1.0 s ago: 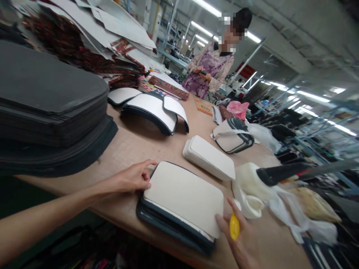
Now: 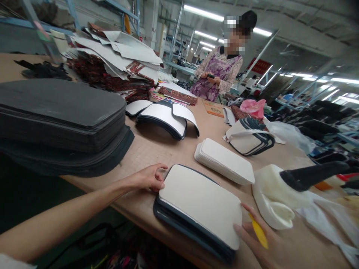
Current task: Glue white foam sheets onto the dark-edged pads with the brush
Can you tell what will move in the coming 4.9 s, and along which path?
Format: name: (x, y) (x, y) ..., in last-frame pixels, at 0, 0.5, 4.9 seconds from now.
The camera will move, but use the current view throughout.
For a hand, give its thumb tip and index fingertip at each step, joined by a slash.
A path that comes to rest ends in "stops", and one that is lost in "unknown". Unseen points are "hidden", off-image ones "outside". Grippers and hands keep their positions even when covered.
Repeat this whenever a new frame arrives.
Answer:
yellow-handled glue brush: (258, 230) (249, 226) (334, 258)
white foam sheet: (201, 203) (196, 198) (211, 223)
dark-edged white pad: (185, 114) (185, 114) (230, 183)
left hand: (163, 188)/(168, 170) (166, 187)/(169, 168) (193, 170)/(231, 166)
right hand: (238, 222)/(243, 205) (236, 218)/(242, 202) (301, 228)/(299, 222)

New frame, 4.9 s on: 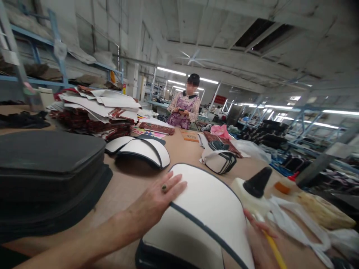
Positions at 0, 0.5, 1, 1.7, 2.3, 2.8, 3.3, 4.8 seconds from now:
yellow-handled glue brush: (274, 248) (232, 246) (255, 238) (288, 226) (309, 247) (280, 209) (258, 179) (206, 165)
dark-edged white pad: (208, 205) (187, 230) (176, 219) stops
left hand: (164, 196)/(187, 185) (163, 254)/(171, 216) (178, 187)/(183, 178) (183, 180)/(187, 172) (177, 180)/(180, 172) (175, 183)/(182, 175) (186, 183)/(188, 178) (175, 171)/(182, 174)
right hand: (249, 228)/(253, 225) (220, 233)/(221, 230) unknown

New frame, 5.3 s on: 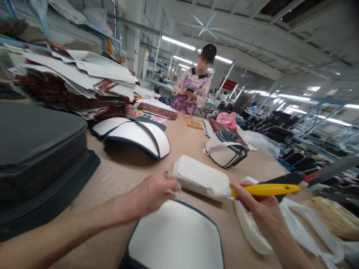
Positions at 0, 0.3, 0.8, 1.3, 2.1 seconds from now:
yellow-handled glue brush: (258, 191) (210, 194) (183, 191) (248, 230) outside
left hand: (172, 194)/(178, 195) (163, 265)/(174, 258) (169, 267)/(172, 256) outside/(161, 265) (147, 215)/(158, 220)
right hand: (233, 185)/(232, 185) (189, 195)/(191, 197) (168, 192)/(169, 199) (227, 230)/(230, 235) (262, 239)/(254, 230)

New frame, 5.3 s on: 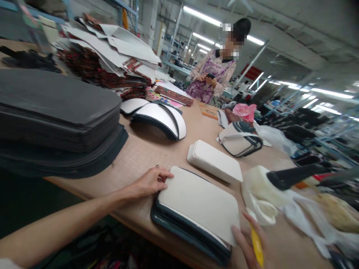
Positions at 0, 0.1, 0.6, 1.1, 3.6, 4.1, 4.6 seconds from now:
yellow-handled glue brush: (256, 243) (255, 242) (257, 244) (238, 239) hidden (273, 247) (292, 194)
white foam sheet: (199, 204) (198, 201) (202, 202) (198, 201) (192, 182) hidden hidden
dark-edged white pad: (175, 119) (175, 119) (175, 119) (175, 119) (196, 79) (227, 214) (217, 197)
left hand: (166, 189)/(174, 179) (168, 187)/(174, 178) (171, 185)/(174, 175) (166, 184)/(172, 179) (190, 68)/(185, 68) (183, 184)/(178, 163) unknown
right hand: (238, 225)/(243, 214) (237, 225)/(242, 214) (237, 228)/(238, 218) (230, 229)/(227, 216) unknown

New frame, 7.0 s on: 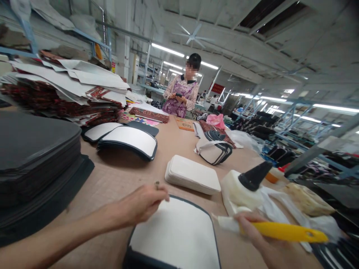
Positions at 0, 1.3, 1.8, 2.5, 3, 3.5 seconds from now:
yellow-handled glue brush: (275, 231) (257, 247) (248, 249) (236, 250) (234, 251) (230, 257)
white foam sheet: (194, 172) (196, 240) (180, 236) (178, 235) (178, 227) (176, 228)
left hand: (159, 202)/(169, 207) (153, 216)/(160, 203) (140, 232)/(152, 212) (140, 233)/(151, 215) (143, 224)/(150, 210) (148, 214)/(152, 206)
right hand: (239, 210)/(236, 208) (234, 231)/(237, 214) unknown

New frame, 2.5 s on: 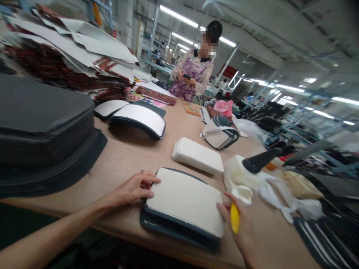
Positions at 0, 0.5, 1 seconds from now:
yellow-handled glue brush: (234, 215) (232, 216) (228, 219)
left hand: (154, 196)/(163, 184) (156, 190)/(161, 180) (160, 183)/(163, 177)

